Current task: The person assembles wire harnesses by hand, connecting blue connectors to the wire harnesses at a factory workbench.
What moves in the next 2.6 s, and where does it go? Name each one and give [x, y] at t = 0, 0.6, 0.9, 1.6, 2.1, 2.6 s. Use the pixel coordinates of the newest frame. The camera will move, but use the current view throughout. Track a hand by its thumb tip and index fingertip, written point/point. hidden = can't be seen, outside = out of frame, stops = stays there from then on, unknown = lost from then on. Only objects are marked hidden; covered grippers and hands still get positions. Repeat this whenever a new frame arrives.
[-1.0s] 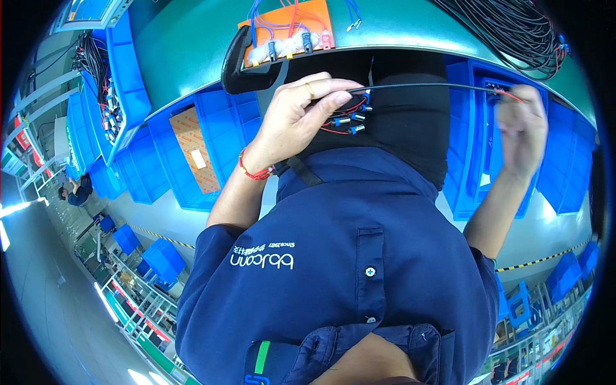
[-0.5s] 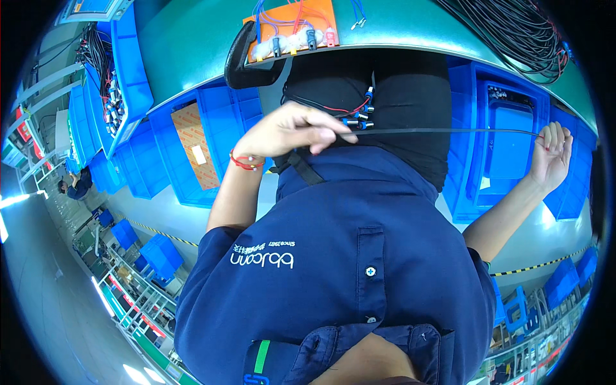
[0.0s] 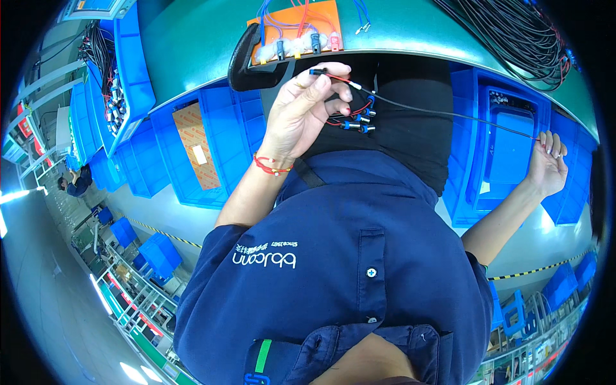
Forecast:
black wire harness with red leads: [438, 113] [439, 124] [439, 126] [439, 120] [455, 120] [522, 32]
left hand: [321, 76]/[343, 68] [329, 63]/[361, 63] [325, 57]/[356, 61] [334, 51]/[361, 64] [365, 77]/[382, 98] unknown
right hand: [561, 167]/[561, 157] [558, 159]/[556, 153] [557, 148]/[555, 147] [552, 141]/[551, 145] [569, 156]/[567, 153] unknown

